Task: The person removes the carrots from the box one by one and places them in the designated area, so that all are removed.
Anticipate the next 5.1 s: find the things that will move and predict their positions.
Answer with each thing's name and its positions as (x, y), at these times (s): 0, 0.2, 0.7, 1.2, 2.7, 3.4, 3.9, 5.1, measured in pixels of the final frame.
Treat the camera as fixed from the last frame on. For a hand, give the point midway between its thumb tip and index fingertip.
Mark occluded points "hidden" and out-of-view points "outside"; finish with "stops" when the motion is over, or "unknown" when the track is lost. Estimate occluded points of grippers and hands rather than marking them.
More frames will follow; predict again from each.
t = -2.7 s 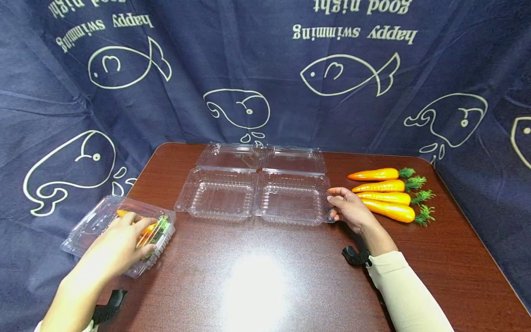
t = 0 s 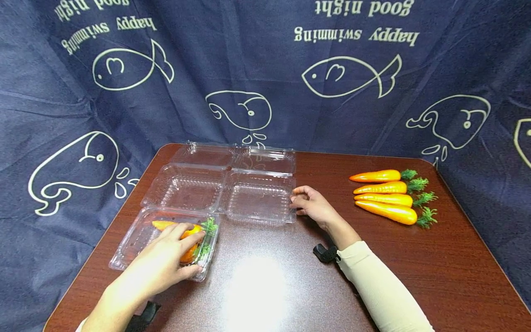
clear plastic clamshell box: (166, 243) (167, 243) (168, 242) (176, 245) (214, 250) (243, 252) (273, 253) (303, 244)
clear plastic clamshell box: (261, 186) (257, 186) (246, 185) (235, 184) (224, 184) stops
clear plastic clamshell box: (192, 179) (188, 179) (179, 178) (170, 179) (160, 183) stops
orange toy carrot: (184, 228) (184, 228) (185, 228) (192, 231) (224, 235) (247, 237) (272, 238) (305, 233)
orange toy carrot: (187, 254) (188, 254) (189, 254) (197, 257) (233, 262) (261, 264) (289, 266) (305, 254)
left hand: (208, 251) (208, 251) (211, 252) (218, 256) (251, 267) (279, 271) (308, 274) (298, 251)
right hand: (297, 197) (292, 197) (280, 195) (269, 194) (257, 192) (287, 191) (306, 202) (328, 218)

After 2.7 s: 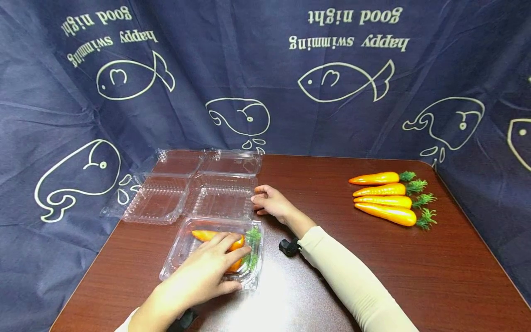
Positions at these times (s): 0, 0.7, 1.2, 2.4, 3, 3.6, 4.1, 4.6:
clear plastic clamshell box: (214, 253) (242, 255) (272, 256) (302, 246) (302, 230) (300, 221) (305, 218) (307, 216)
orange toy carrot: (224, 238) (246, 240) (271, 241) (304, 236) (301, 222) (299, 213) (303, 211) (305, 210)
orange toy carrot: (232, 265) (260, 267) (288, 268) (304, 256) (302, 242) (301, 231) (304, 230) (306, 227)
left hand: (251, 269) (278, 273) (307, 275) (297, 253) (267, 236) (269, 233) (271, 232) (274, 231)
right hand: (257, 196) (286, 195) (305, 205) (327, 220) (327, 206) (330, 192) (351, 199) (351, 214)

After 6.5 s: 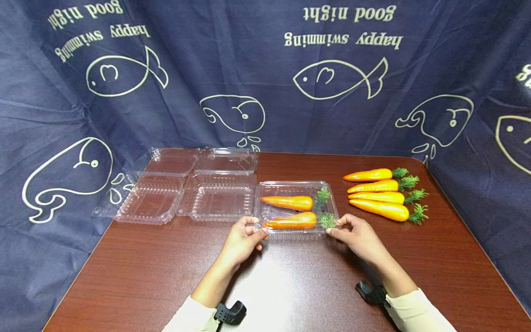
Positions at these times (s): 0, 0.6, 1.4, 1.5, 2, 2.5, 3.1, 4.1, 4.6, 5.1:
right hand: (337, 231) (337, 231) (338, 233) (338, 233) (337, 233) (337, 232) (339, 218) (330, 220) (332, 218) (333, 212)

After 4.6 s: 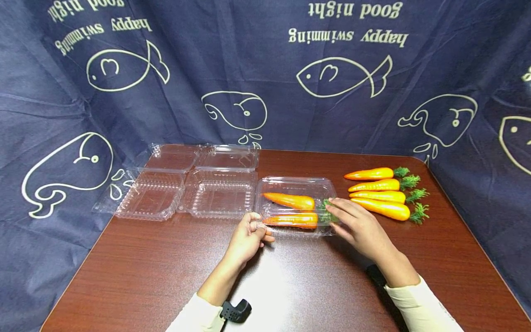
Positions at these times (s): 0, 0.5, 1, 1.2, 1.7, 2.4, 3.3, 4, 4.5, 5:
clear plastic clamshell box: (297, 205) (298, 204) (298, 203) (299, 202) (299, 198) (298, 191) (298, 186) (295, 192) stops
right hand: (334, 217) (335, 211) (341, 201) (343, 193) (345, 172) (340, 149) (332, 146) (327, 161) (328, 164) (329, 158)

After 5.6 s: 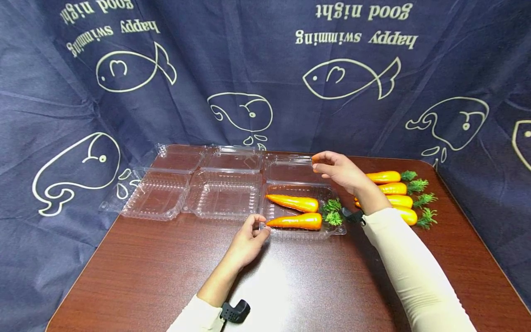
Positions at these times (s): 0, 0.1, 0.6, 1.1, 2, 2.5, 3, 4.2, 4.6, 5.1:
orange toy carrot: (300, 204) (300, 204) (300, 204) (299, 201) (297, 202) (298, 204) (299, 204) (300, 199) (302, 197) (312, 195)
right hand: (317, 164) (313, 167) (296, 191) (293, 199) (291, 203) (293, 204) (293, 206) (294, 200) (297, 198) (308, 195)

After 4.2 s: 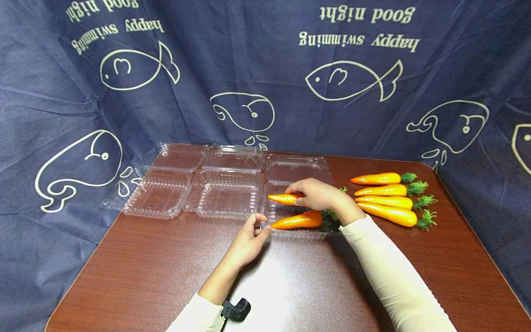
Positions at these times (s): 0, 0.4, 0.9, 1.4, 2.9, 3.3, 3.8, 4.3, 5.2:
orange toy carrot: (301, 199) (303, 197) (314, 195) (327, 197) (366, 206) (379, 216) (389, 222) stops
right hand: (295, 200) (298, 198) (310, 195) (323, 196) (362, 206) (376, 215) (385, 221) stops

